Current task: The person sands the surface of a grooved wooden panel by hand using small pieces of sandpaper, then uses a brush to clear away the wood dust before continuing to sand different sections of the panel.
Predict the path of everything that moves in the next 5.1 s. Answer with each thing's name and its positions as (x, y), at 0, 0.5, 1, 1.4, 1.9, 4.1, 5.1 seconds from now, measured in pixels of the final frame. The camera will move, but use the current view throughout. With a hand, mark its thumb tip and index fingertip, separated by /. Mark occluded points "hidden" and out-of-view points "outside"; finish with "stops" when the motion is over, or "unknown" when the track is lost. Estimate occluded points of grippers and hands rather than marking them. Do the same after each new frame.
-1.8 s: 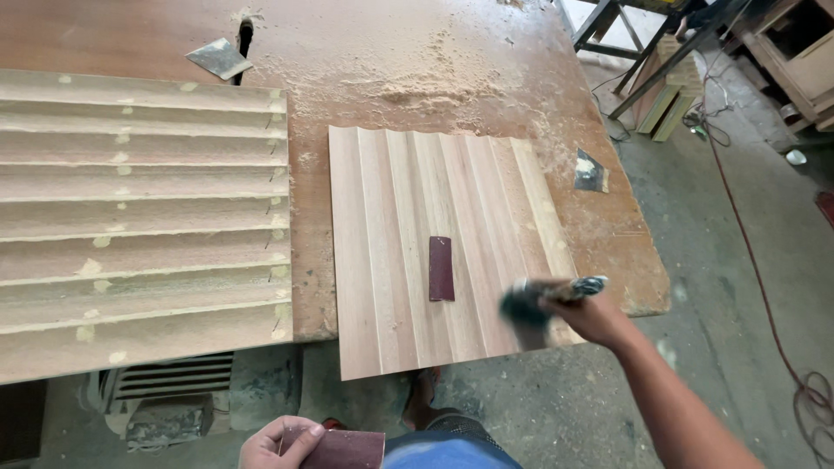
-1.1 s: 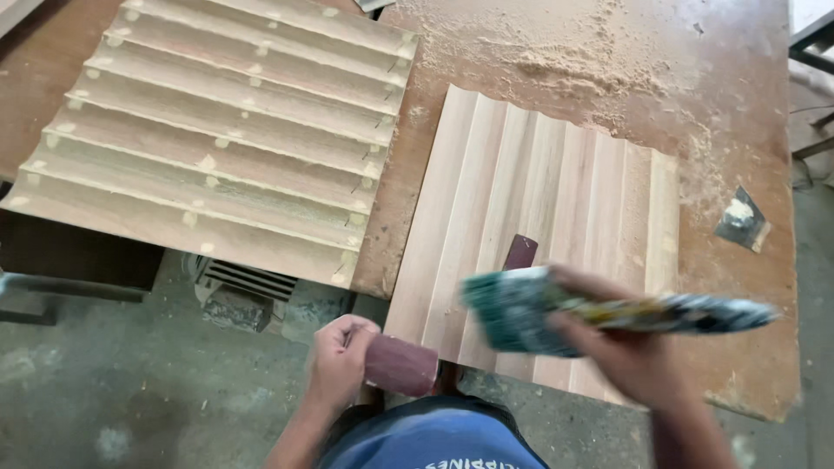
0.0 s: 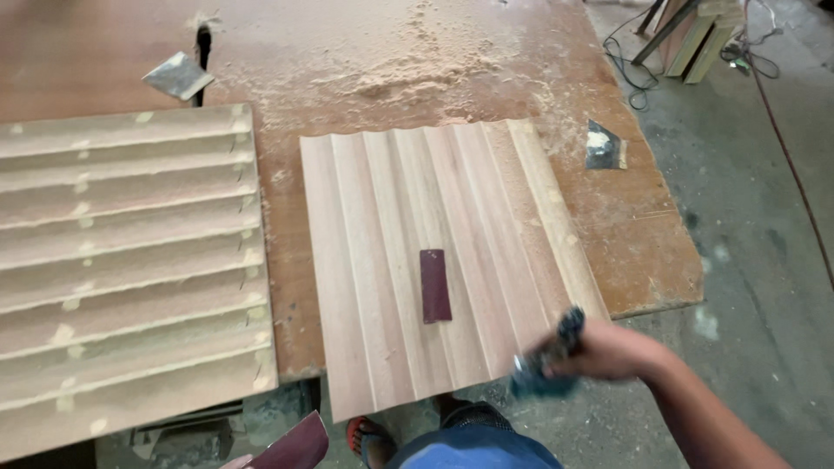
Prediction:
green-bristled paintbrush: (547, 360) (481, 118) (559, 302) (621, 330) (627, 265) stops
square grooved wooden panel: (443, 254) (443, 254) (443, 254) (443, 254) (443, 254) (427, 262) (467, 244)
wide maroon sandpaper piece: hidden hidden (368, 381) (341, 430) outside outside (498, 181)
right hand: (545, 370)/(530, 355) (471, 124)/(470, 105) (552, 305)/(530, 307) (618, 320)/(615, 311) (555, 362)/(551, 359) (494, 366)/(488, 364) (521, 165)/(530, 144)

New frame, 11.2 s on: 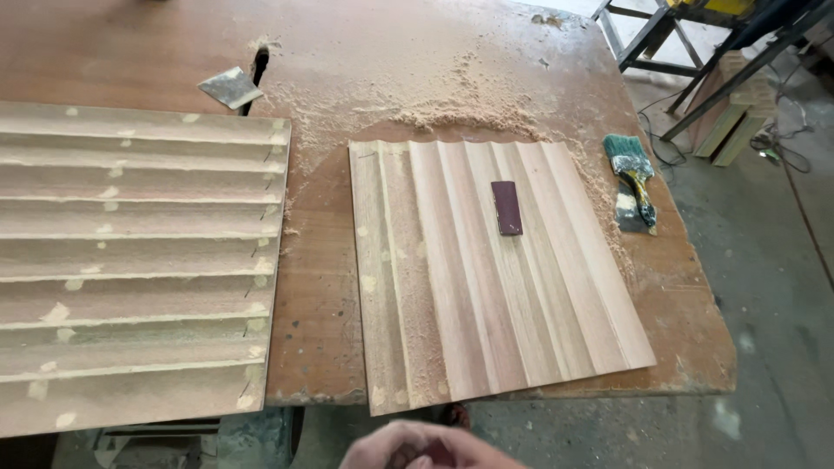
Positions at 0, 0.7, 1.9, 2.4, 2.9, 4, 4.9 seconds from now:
wide maroon sandpaper piece: hidden (460, 366) (439, 274) (463, 305) (453, 273) (453, 230) (449, 284)

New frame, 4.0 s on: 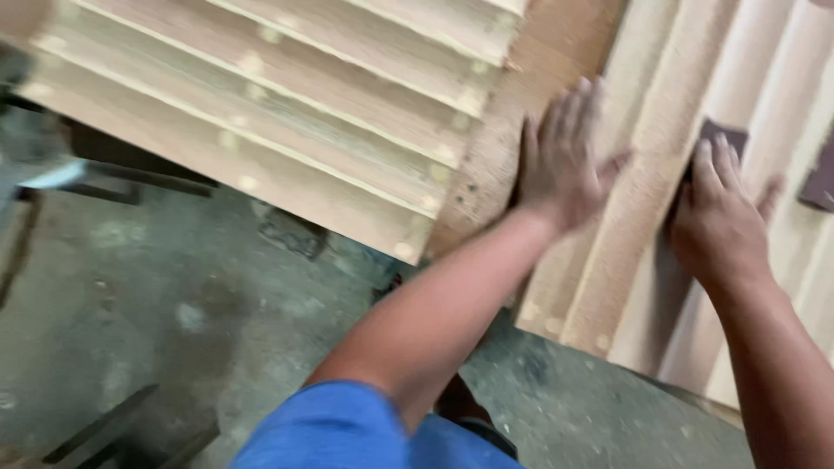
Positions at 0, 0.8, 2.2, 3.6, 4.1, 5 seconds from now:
wide maroon sandpaper piece: (714, 156) (656, 223) (683, 187) (674, 186) (736, 280) (736, 280)
narrow folded maroon sandpaper: (821, 176) (821, 176) (821, 176) (821, 176) (821, 176) (625, 300)
left hand: (631, 164)/(598, 98) (422, 449)/(385, 440) (537, 279)/(572, 194) (532, 279)/(574, 186) (523, 257)/(573, 161) (640, 318)/(664, 293)
right hand: (682, 190)/(700, 151) (654, 275)/(652, 219) (635, 200)/(671, 170) (661, 207)/(658, 165) outside (668, 316)/(656, 293)

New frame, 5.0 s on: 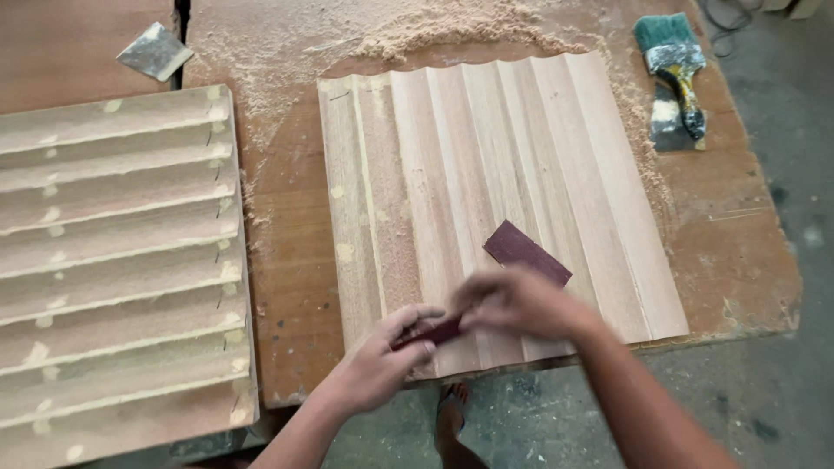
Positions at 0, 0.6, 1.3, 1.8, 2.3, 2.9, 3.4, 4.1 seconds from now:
narrow folded maroon sandpaper: (434, 334) (450, 303) (442, 244) (442, 256) (438, 211) (451, 263) (448, 271) (430, 177)
left hand: (430, 349)/(445, 315) (524, 371)/(461, 302) (527, 293)/(451, 233) (515, 308)/(449, 247) (512, 258)/(447, 206) (521, 329)/(454, 259) (523, 340)/(448, 262) (508, 211)/(436, 166)
right hand: (467, 326)/(452, 312) (547, 189)/(572, 163) (550, 184)/(572, 156) (547, 180)/(568, 157) (503, 173)/(516, 136) stops

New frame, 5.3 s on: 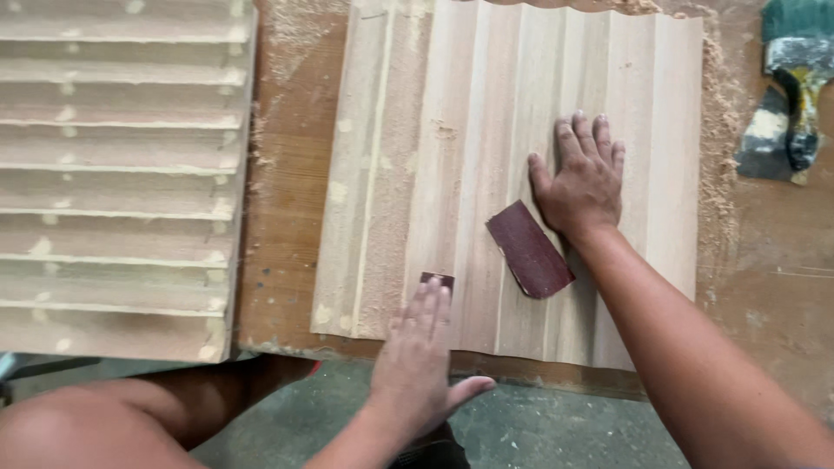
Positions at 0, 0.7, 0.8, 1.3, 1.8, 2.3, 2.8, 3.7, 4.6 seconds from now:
narrow folded maroon sandpaper: (435, 290) (433, 273) (440, 231) (441, 195) (433, 185) (434, 198) (444, 316) (435, 249) (440, 227)
left hand: (496, 394)/(445, 293) (518, 353)/(455, 263) (528, 299)/(461, 218) (545, 258)/(475, 179) (539, 252)/(472, 178) (522, 257)/(461, 179) (393, 344)/(452, 292) (361, 225)/(328, 184) (374, 221)/(333, 180)
right hand: (531, 159)/(559, 122) (533, 161)/(563, 122) (535, 161)/(566, 122) (534, 161)/(564, 120) (536, 161)/(567, 122) (535, 156)/(562, 115) (505, 194)/(534, 143) (435, 270)/(425, 232) (433, 257)/(432, 209)

